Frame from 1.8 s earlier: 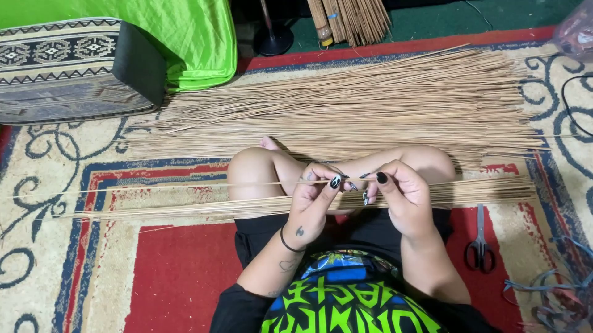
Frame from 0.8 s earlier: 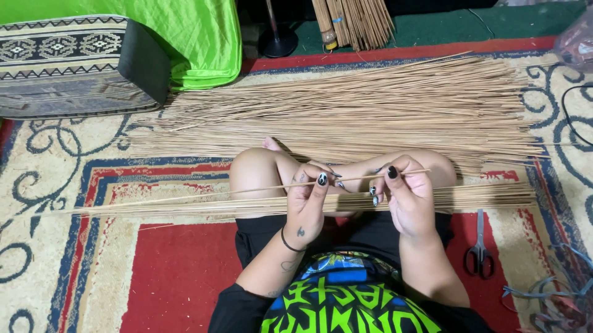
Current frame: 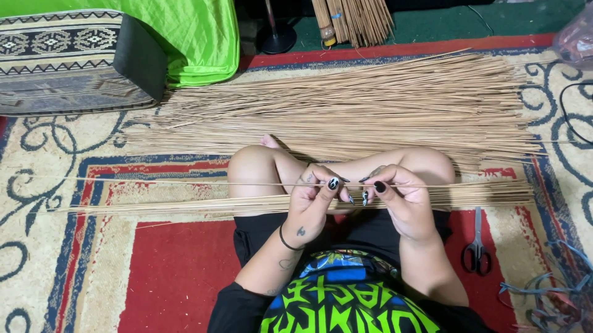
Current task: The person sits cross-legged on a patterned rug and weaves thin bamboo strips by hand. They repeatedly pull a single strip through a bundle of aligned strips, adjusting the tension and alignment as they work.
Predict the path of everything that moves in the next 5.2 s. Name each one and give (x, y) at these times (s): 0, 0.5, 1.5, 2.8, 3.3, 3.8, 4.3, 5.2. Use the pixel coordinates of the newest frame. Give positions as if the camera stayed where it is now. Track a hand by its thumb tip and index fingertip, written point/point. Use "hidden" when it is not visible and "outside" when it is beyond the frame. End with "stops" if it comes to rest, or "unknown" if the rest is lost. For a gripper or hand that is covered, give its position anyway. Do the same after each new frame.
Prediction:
thin bamboo strip: (273, 184) (269, 183) (329, 180) (344, 187) (353, 193) (353, 195) (360, 194) (371, 195)
left hand: (336, 180)/(338, 185) (322, 175)/(335, 177) (333, 175)/(336, 184) (329, 180)/(335, 200) (338, 183)/(339, 204) (342, 189)/(340, 209) (354, 194)/(352, 209) (360, 190)/(354, 209)
right hand: (377, 186)/(368, 184) (385, 186)/(375, 185) (390, 180)/(377, 177) (387, 183)/(382, 199) (371, 187)/(371, 205) (389, 189)/(374, 205) (384, 183)/(373, 205) (367, 188)/(362, 211)

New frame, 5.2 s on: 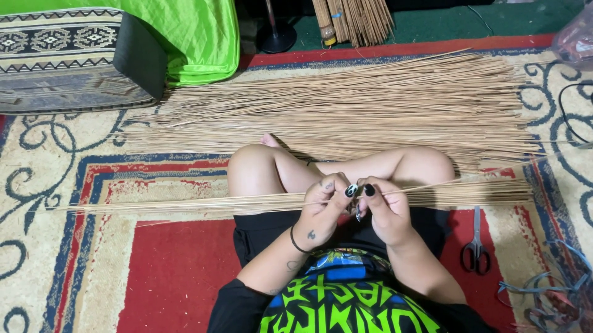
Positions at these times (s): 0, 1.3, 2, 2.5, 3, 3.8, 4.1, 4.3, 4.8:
thin bamboo strip: (371, 194) (371, 191) (370, 192) (370, 184) (370, 190) (369, 189) (378, 194) (391, 187) (404, 187)
left hand: (360, 190)/(354, 209) (330, 178)/(333, 200) (342, 187)/(334, 197) (332, 184)/(341, 193) (336, 187)/(345, 198) (309, 175)/(328, 197) (335, 182)/(346, 209) (325, 176)/(333, 202) (342, 188)/(336, 168)
right hand: (367, 188)/(362, 210) (371, 187)/(381, 203) (367, 180)/(370, 201) (374, 173)/(371, 197) (376, 178)/(371, 199) (377, 174)/(369, 196) (352, 182)/(352, 204) (394, 168)/(384, 191) (359, 171)/(360, 196)

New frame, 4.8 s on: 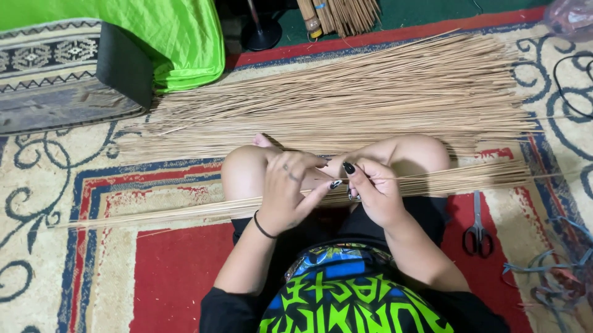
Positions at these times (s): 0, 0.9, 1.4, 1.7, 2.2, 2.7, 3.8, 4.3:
thin bamboo strip: (394, 179) (395, 170) (422, 149) (416, 163) (417, 160) (420, 149) (304, 184) hidden
bundle of aligned bamboo strips: (301, 200) (301, 200) (301, 200) (301, 200) (301, 200) (301, 200) (301, 200) (308, 180)
left hand: (331, 185)/(323, 164) (306, 189)/(310, 182) (283, 171)/(284, 166) (333, 187)/(334, 169) (325, 181)/(331, 173) (309, 178)/(308, 170) (325, 183)/(336, 168) (321, 182)/(336, 167)
right hand: (348, 166)/(351, 191) (354, 165)/(361, 185) (397, 135)/(395, 160) (350, 162)/(349, 179) (368, 154)/(367, 172) (404, 140)/(398, 154) (457, 134)/(439, 152) (487, 145)/(500, 130)

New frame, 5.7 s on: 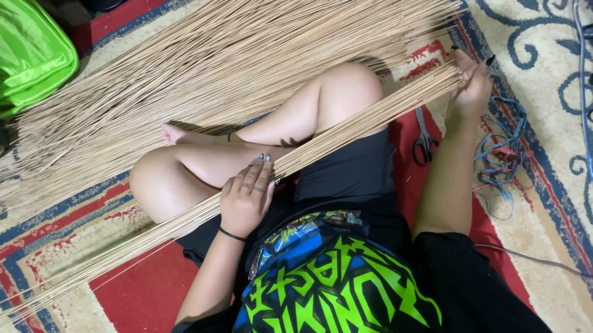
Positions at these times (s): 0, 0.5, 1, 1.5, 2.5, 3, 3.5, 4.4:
bundle of aligned bamboo strips: (259, 178) (249, 181) (230, 186) (230, 185) (220, 196) (182, 272) stops
thin bamboo strip: hidden hidden hidden hidden (242, 36) (171, 166) (141, 204) (135, 258)
left hand: (272, 182)/(269, 163) (274, 183)/(266, 162) (272, 176)/(257, 157) (255, 178)/(242, 159) (255, 178)/(245, 163) (214, 166)/(200, 122) (100, 224)/(113, 209) (243, 188)/(245, 184)
right hand: (488, 65)/(454, 57) (488, 66)/(461, 50) (284, 64)/(277, 53) (292, 71)/(290, 65) (279, 23)/(276, 19) (233, 129)/(226, 129) (312, 137)/(307, 128) (298, 154)/(290, 148)

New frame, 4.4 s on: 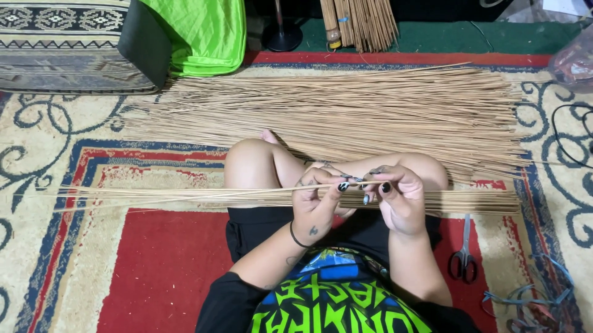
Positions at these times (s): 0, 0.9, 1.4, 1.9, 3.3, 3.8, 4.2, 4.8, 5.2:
thin bamboo strip: (222, 191) (219, 157) (217, 178) (224, 179) (293, 180) (316, 174) (320, 175) (327, 177) (353, 178)
left hand: (333, 183)/(334, 183) (338, 175)/(343, 177) (341, 182)/(354, 180) (313, 176)/(325, 177) (325, 176)/(341, 181) (284, 172)/(300, 169) (285, 169)/(297, 168) (342, 172)/(354, 174) (346, 174)/(357, 175)
right hand: (382, 185)/(377, 179) (390, 196)/(387, 192) (397, 190)/(387, 189) (459, 177)/(433, 180) (397, 177)/(382, 188) (433, 180)/(417, 184) (435, 175)/(417, 179) (400, 178)/(387, 182) (402, 172)/(389, 179)

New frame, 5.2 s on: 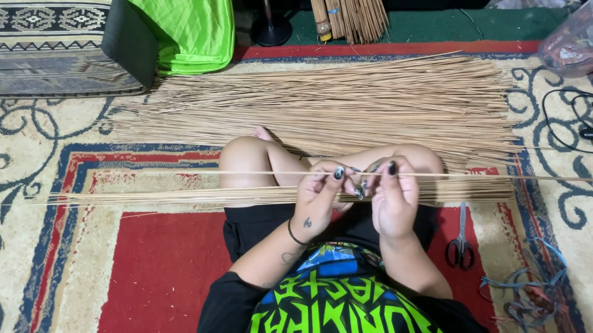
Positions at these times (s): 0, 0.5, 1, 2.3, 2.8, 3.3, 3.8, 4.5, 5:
thin bamboo strip: (343, 173) (380, 176) (387, 171) (374, 176) (363, 177) (360, 168) (351, 178) (346, 175) (318, 180)
left hand: (336, 169)/(347, 169) (332, 168)/(345, 170) (312, 167)/(331, 170) (321, 173)/(331, 193) (299, 173)/(304, 186) (295, 164)/(305, 169) (311, 172)/(315, 165) (304, 169)/(311, 167) (337, 179)/(346, 175)
right hand: (391, 165)/(379, 172) (396, 168)/(385, 175) (425, 164)/(410, 172) (365, 173)/(365, 177) (395, 170)/(384, 171) (420, 164)/(410, 162) (389, 174)/(380, 176) (381, 177)/(376, 176) (374, 179)/(367, 180)

